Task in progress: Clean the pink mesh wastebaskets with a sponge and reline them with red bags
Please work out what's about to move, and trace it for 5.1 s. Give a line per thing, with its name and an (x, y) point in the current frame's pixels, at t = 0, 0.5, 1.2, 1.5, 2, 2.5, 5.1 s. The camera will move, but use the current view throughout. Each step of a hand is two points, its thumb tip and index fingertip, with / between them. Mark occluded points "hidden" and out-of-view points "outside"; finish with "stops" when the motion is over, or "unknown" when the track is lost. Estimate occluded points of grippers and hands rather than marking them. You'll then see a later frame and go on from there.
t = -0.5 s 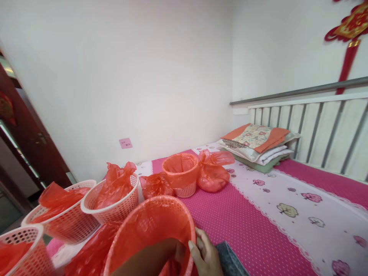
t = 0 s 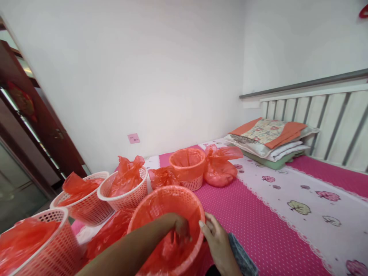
pink mesh wastebasket: (167, 234) (168, 239) (164, 244) (166, 241) (160, 241) (159, 249) (169, 251)
red plastic liner bag: (167, 228) (167, 236) (158, 226) (160, 223) (152, 225) (152, 239) (168, 248)
left hand: (200, 232)/(196, 233) outside/(172, 264) (174, 228)/(171, 234) (180, 222)/(177, 228) (168, 216)/(166, 230) (172, 246)/(167, 265) unknown
right hand: (198, 220)/(197, 214) (212, 238)/(208, 233) (209, 243)/(200, 252) (182, 246)/(185, 255) (172, 247)/(175, 252) (201, 230)/(200, 230) (201, 220)/(200, 214)

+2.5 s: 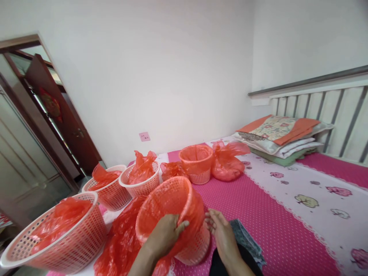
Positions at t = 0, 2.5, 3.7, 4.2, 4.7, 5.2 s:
pink mesh wastebasket: (175, 221) (183, 224) (172, 225) (178, 224) (176, 227) (176, 231)
red plastic liner bag: (170, 213) (183, 221) (169, 220) (177, 217) (175, 223) (175, 227)
right hand: (210, 209)/(209, 211) (210, 200)/(209, 198) (208, 212)/(210, 214) (212, 210)/(207, 210) (210, 213)/(205, 212) (206, 215)/(203, 215)

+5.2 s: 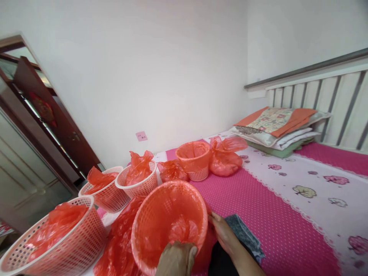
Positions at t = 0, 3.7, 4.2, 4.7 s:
pink mesh wastebasket: (173, 232) (171, 220) (170, 222) (167, 222)
red plastic liner bag: (172, 228) (170, 215) (169, 218) (165, 218)
right hand: (203, 214)/(200, 213) (214, 227)/(206, 217) (206, 204)/(201, 204) (207, 200)/(201, 210)

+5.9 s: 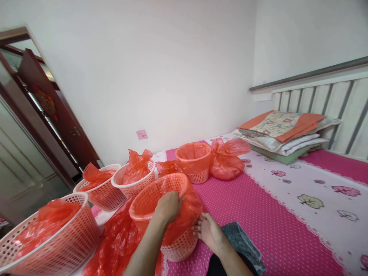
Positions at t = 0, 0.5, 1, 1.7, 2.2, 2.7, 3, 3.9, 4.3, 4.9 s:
pink mesh wastebasket: (168, 219) (169, 219) (170, 216) (172, 210) (171, 207) (174, 207) (174, 206) (173, 205) (173, 204) (178, 209)
red plastic liner bag: (166, 209) (166, 209) (168, 209) (169, 203) (169, 201) (171, 201) (173, 203) (171, 200) (171, 199) (177, 206)
left hand: (182, 197)/(179, 201) (183, 198)/(180, 199) (151, 238)/(157, 208) (183, 201)/(177, 204) (192, 192)/(186, 196) (197, 193)/(189, 193) (167, 201)/(165, 189) (191, 197)/(186, 200) (190, 192)/(185, 194) (154, 209)/(154, 216)

